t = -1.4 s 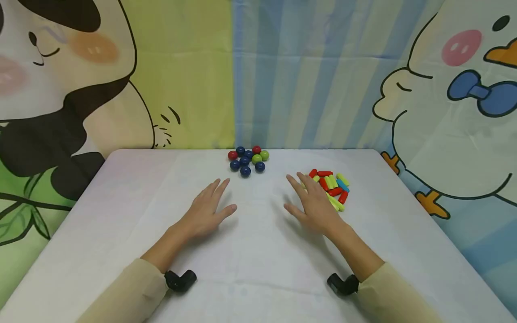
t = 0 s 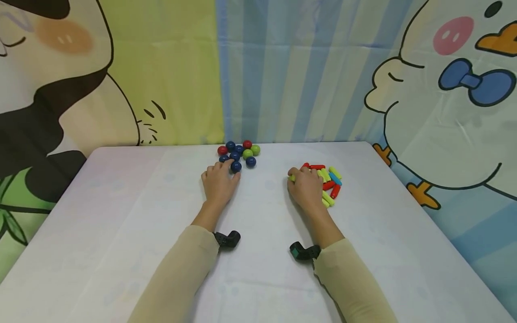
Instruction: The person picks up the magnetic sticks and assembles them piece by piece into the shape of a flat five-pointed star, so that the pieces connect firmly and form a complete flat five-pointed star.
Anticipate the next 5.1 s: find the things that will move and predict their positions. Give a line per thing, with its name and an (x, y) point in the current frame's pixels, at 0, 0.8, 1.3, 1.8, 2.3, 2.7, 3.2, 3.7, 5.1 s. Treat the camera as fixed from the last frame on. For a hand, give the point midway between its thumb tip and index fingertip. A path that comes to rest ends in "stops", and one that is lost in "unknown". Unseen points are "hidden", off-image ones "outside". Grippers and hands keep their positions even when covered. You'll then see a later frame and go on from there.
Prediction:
dark blue magnetic ball: (236, 167) (235, 174) (233, 183) (233, 191) (237, 198) (240, 206) (244, 207) (251, 215) (244, 205)
yellow-green magnetic stick: (292, 179) (278, 170) (268, 178) (260, 194) (257, 204) (256, 204) (257, 201) (255, 199) (241, 189)
left hand: (233, 166) (232, 174) (230, 183) (230, 192) (235, 200) (238, 207) (243, 209) (253, 218) (245, 207)
right hand: (287, 178) (279, 173) (269, 179) (262, 194) (259, 202) (259, 203) (260, 197) (257, 198) (299, 172)

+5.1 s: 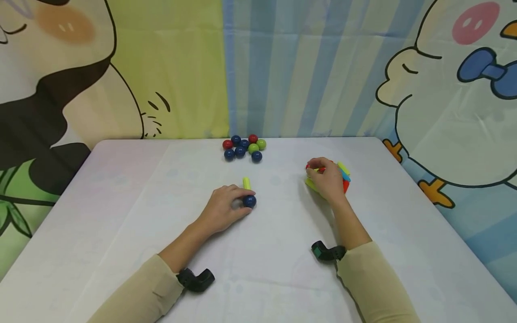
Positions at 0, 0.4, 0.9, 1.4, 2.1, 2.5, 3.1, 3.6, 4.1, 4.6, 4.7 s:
dark blue magnetic ball: (250, 201) (250, 201) (250, 202) (249, 201) (249, 199) (250, 200) (250, 200) (247, 199) (242, 195) stops
yellow-green magnetic stick: (311, 185) (312, 185) (311, 181) (297, 180) (275, 190) (269, 195) (264, 197) (263, 196) (258, 194) stops
left hand: (250, 203) (251, 203) (251, 204) (251, 203) (251, 201) (251, 201) (250, 201) (248, 199) (244, 196) stops
right hand: (307, 168) (310, 181) (308, 182) (293, 181) (271, 191) (264, 196) (262, 198) (267, 196) (267, 177) (259, 159) (257, 158)

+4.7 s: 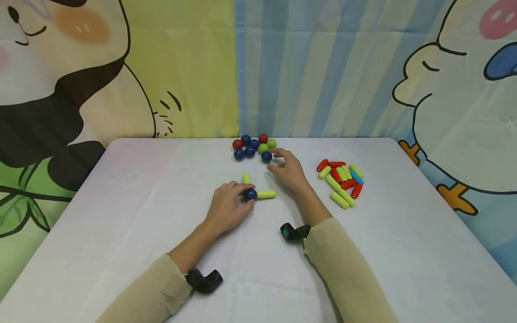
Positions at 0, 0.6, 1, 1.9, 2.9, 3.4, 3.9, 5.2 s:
dark blue magnetic ball: (267, 157) (267, 159) (273, 161) (282, 180) (282, 193) stops
yellow-green magnetic stick: (339, 200) (339, 200) (339, 200) (339, 200) (339, 200) (339, 200) (341, 200) (313, 194)
right hand: (267, 159) (266, 158) (271, 160) (280, 176) (291, 181) (322, 181) (333, 192) (307, 189)

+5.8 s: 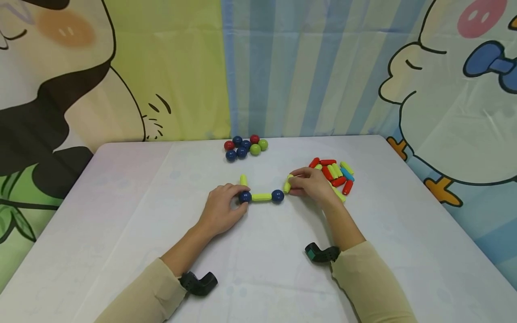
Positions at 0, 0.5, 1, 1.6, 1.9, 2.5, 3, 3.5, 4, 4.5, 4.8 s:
dark blue magnetic ball: (245, 197) (244, 197) (237, 193) (230, 191) stops
yellow-green magnetic stick: (262, 197) (260, 198) (253, 198) (245, 200) (244, 200) (243, 200) (243, 200) (243, 200) (240, 201) stops
dark blue magnetic ball: (277, 196) (277, 198) (269, 202) (259, 208) (257, 208) (256, 208) (256, 208) (256, 208) (253, 211) (250, 213) (247, 214)
yellow-green magnetic stick: (288, 184) (285, 186) (281, 194) (274, 203) (273, 204) (272, 204) (272, 204) (272, 204) (266, 209) (265, 213) (265, 215)
green magnetic ball: (255, 150) (255, 150) (255, 150) (255, 150) (255, 150) (255, 150) (255, 150) (255, 150) (257, 150) (255, 155) (259, 163)
left hand: (246, 197) (246, 197) (240, 193) (233, 188) stops
right hand: (288, 177) (286, 178) (284, 188) (279, 200) (277, 200) (273, 189) (266, 163) (255, 153) (255, 152) (253, 155) (257, 164)

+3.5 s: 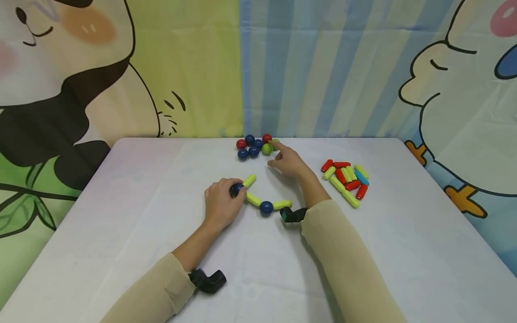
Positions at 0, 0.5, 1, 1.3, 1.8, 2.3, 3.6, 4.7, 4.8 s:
dark blue magnetic ball: (267, 208) (263, 211) (260, 213) (257, 214) stops
yellow-green magnetic stick: (282, 205) (276, 209) (275, 214) (275, 216) stops
green magnetic ball: (267, 149) (269, 150) (267, 155) (271, 163) (268, 174) stops
yellow-green magnetic stick: (329, 172) (329, 172) (329, 172) (329, 172) (329, 172) (329, 172) (328, 174) (318, 169) (314, 169)
right hand: (267, 152) (267, 151) (265, 155) (269, 164) (266, 174) (270, 171) (328, 169) (313, 171) (310, 170)

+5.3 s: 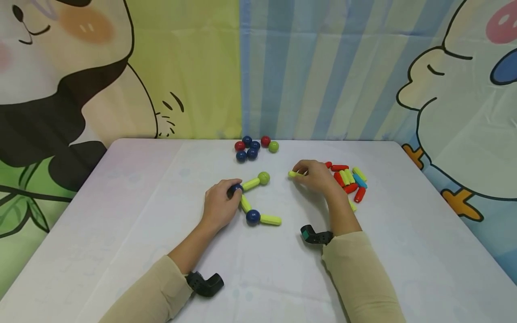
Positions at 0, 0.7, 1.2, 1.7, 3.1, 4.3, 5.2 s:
dark blue magnetic ball: (236, 190) (236, 190) (236, 190) (235, 191) (235, 223) stops
yellow-green magnetic stick: (251, 184) (251, 184) (250, 185) (249, 186) (241, 208) stops
yellow-green magnetic stick: (246, 204) (246, 204) (246, 204) (246, 206) (254, 227) stops
dark blue magnetic ball: (253, 217) (253, 217) (253, 217) (254, 219) (272, 231) stops
yellow-green magnetic stick: (271, 220) (271, 220) (271, 220) (272, 221) (284, 220) stops
green magnetic ball: (264, 179) (264, 179) (264, 179) (262, 179) (244, 192) stops
yellow-green magnetic stick: (296, 175) (282, 179) (279, 180) (278, 181) (256, 185) stops
right hand: (292, 176) (276, 181) (275, 182) (275, 182) (259, 182) (277, 150) (270, 146)

